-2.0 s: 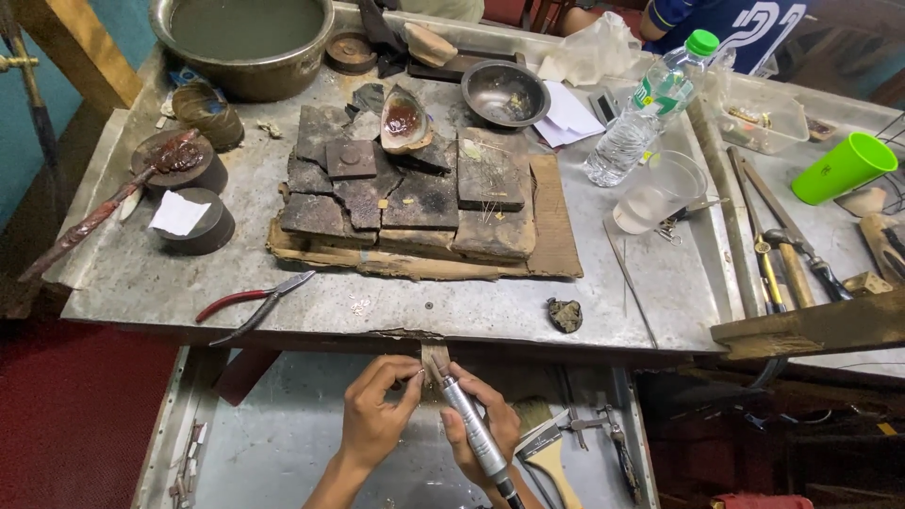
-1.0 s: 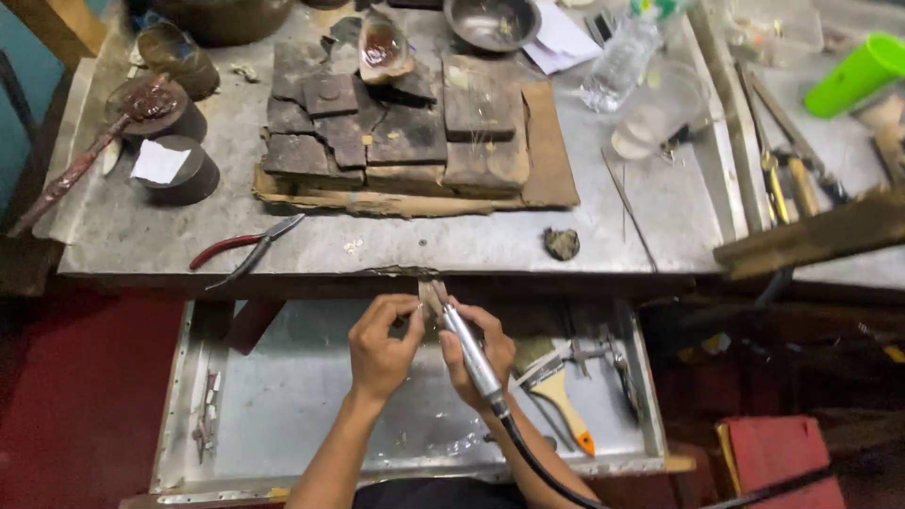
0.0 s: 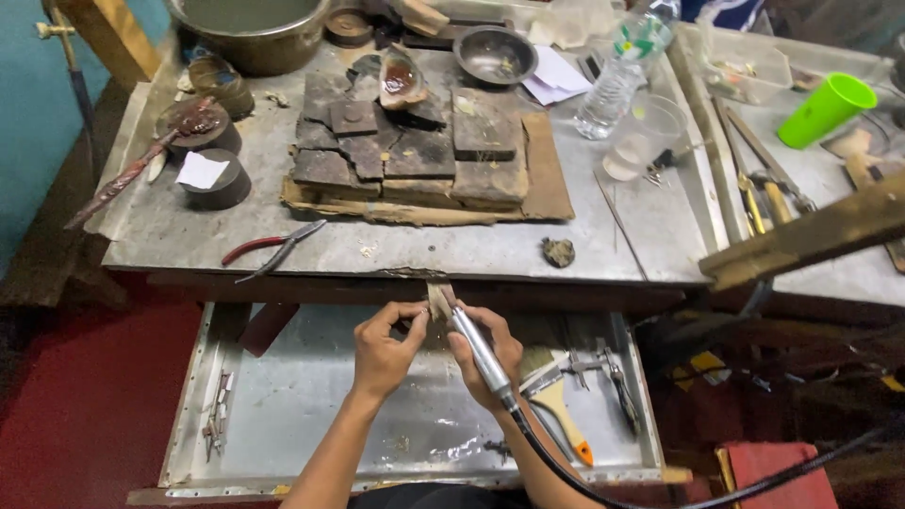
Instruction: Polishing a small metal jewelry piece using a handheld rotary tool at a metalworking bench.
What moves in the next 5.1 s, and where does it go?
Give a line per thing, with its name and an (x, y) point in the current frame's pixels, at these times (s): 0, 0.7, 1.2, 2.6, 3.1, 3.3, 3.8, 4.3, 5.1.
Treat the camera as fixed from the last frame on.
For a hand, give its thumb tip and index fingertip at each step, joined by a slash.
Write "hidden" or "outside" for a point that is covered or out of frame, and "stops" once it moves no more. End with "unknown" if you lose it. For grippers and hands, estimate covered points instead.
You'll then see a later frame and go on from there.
silver rotary tool handpiece: (481, 352) (482, 346) (470, 345) (464, 352) (460, 351) (460, 353) (460, 347) (462, 348) (469, 356)
right hand: (454, 334)/(467, 310) (457, 330)/(472, 307) (447, 331)/(462, 309) (437, 337)/(453, 322) (432, 337)/(450, 319) (431, 339)/(449, 321) (433, 333)/(451, 316) (435, 335)/(453, 318) (448, 341)/(456, 326)

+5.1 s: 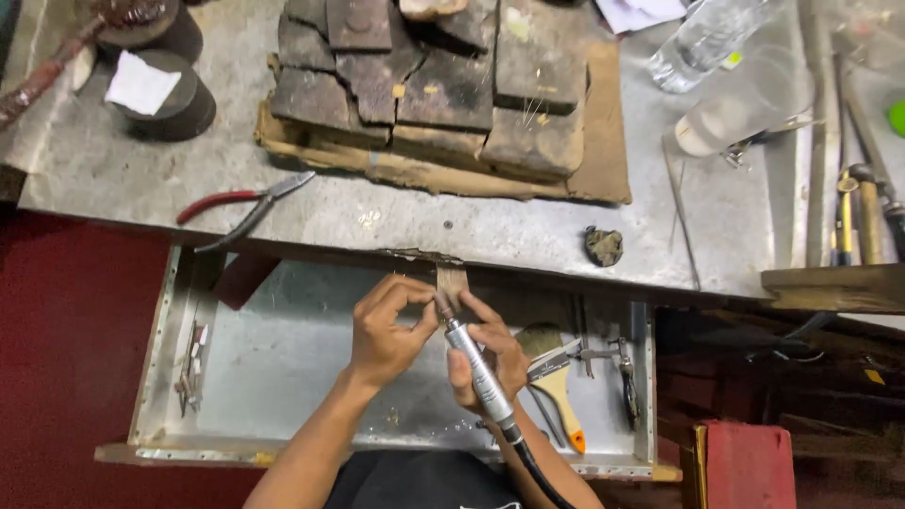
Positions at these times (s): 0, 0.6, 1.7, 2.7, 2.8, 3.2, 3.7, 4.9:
silver rotary tool handpiece: (479, 372) (483, 374) (485, 364) (498, 352) (496, 351) (494, 358) (478, 371) (474, 372)
small metal jewelry piece: (436, 298) (436, 298) (435, 293) (449, 323) (448, 323) (443, 322) (436, 298) (433, 300)
left hand: (433, 299)/(430, 302) (436, 300)/(433, 301) (433, 291)/(432, 295) (446, 320)/(449, 320) (446, 320)/(449, 320) (446, 321)/(445, 323) (433, 293)/(433, 298) (433, 294)/(433, 298)
right hand: (456, 350)/(467, 332) (458, 352)/(469, 332) (457, 343)/(474, 323) (453, 322)/(472, 315) (451, 322)/(470, 317) (450, 328)/(465, 321) (454, 354)/(471, 336) (450, 355)/(466, 336)

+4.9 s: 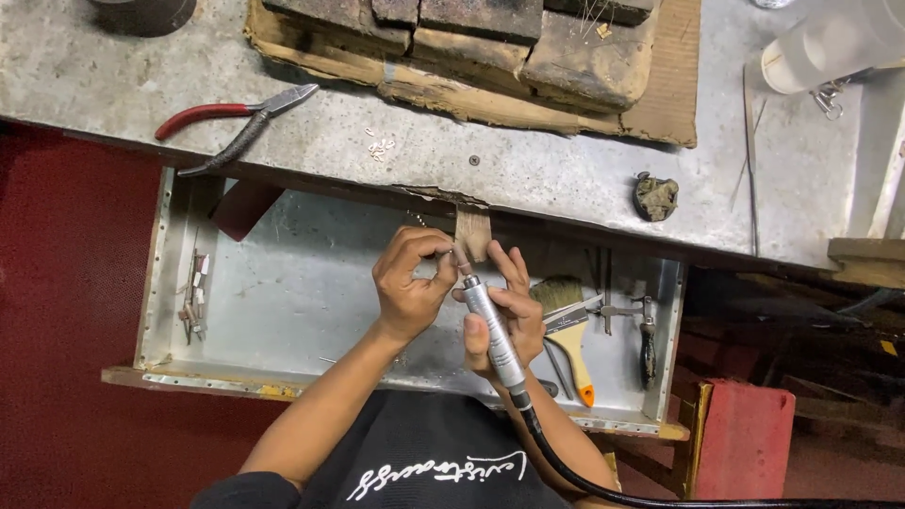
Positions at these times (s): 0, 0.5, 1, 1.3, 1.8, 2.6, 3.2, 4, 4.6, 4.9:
silver rotary tool handpiece: (492, 332) (489, 334) (488, 335) (490, 333) (484, 338) (486, 329) (484, 338) (489, 336) (490, 342) (515, 321)
right hand: (467, 313)/(486, 292) (463, 313)/(484, 295) (461, 316)/(480, 296) (466, 314)/(487, 294) (456, 321)/(478, 299) (458, 310)/(482, 291) (459, 321)/(479, 300) (463, 315)/(482, 296) (477, 325)/(496, 304) (484, 308)/(507, 284)

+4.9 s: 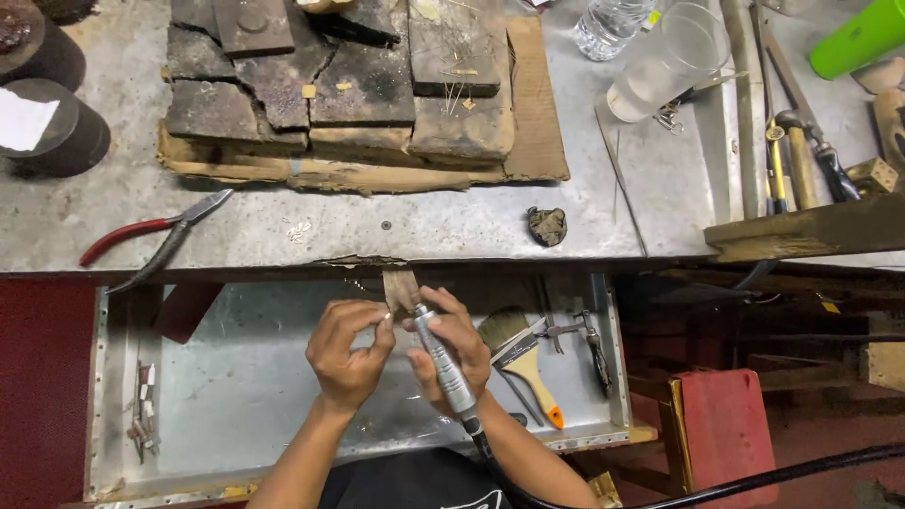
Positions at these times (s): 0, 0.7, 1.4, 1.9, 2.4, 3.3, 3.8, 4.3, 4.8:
silver rotary tool handpiece: (444, 359) (444, 356) (428, 377) (429, 376) (430, 367) (453, 362) (459, 357) (436, 372) (427, 367)
small metal jewelry piece: (389, 315) (402, 325) (381, 305) (381, 303) (384, 302) (402, 347) (402, 338) (385, 307) (383, 305)
left hand: (387, 315)/(385, 315) (399, 324)/(400, 324) (382, 299)/(380, 302) (382, 299)/(378, 305) (383, 299)/(379, 303) (403, 343)/(403, 345) (395, 351)/(400, 351) (381, 309)/(377, 307) (381, 309)/(377, 306)
right hand: (415, 354)/(430, 327) (406, 328)/(418, 319) (400, 368)/(418, 342) (399, 365)/(418, 342) (401, 354)/(421, 334) (405, 349)/(425, 331) (416, 344)/(431, 325) (409, 369)/(425, 333) (399, 362)/(416, 329)

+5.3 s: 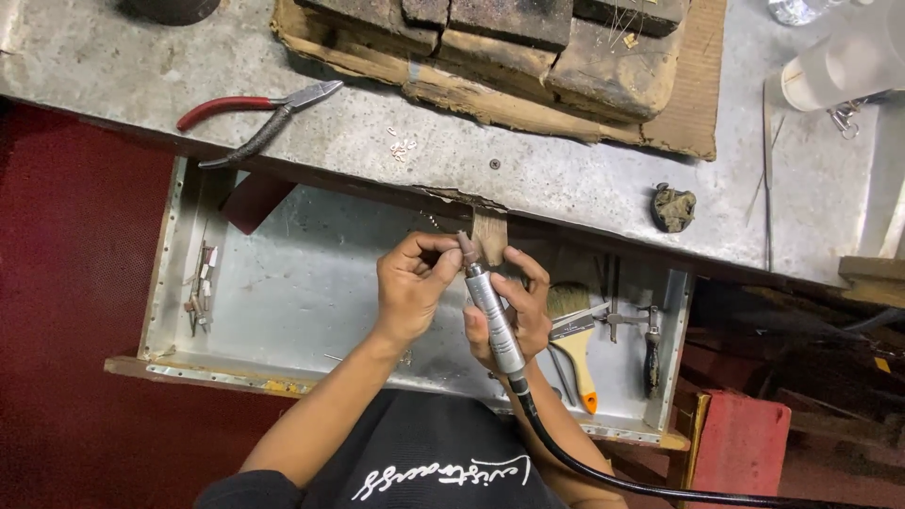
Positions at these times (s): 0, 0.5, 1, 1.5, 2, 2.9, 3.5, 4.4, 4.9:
silver rotary tool handpiece: (495, 321) (500, 322) (504, 325) (516, 316) (533, 319) (517, 335) (527, 326) (508, 328) (503, 323)
small metal jewelry piece: (461, 247) (462, 245) (462, 247) (468, 255) (483, 285) (469, 248) stops
left hand: (460, 251)/(457, 245) (461, 249)/(457, 243) (465, 247)/(463, 241) (463, 254)/(462, 249) (477, 285)/(478, 283) (466, 253)/(464, 247) stops
right hand: (468, 309)/(494, 280) (474, 309)/(498, 281) (481, 314)/(500, 283) (486, 300)/(513, 273) (488, 287)/(518, 280) (500, 317)/(515, 288) (507, 310)/(520, 280) (482, 313)/(503, 284) (474, 306)/(498, 276)

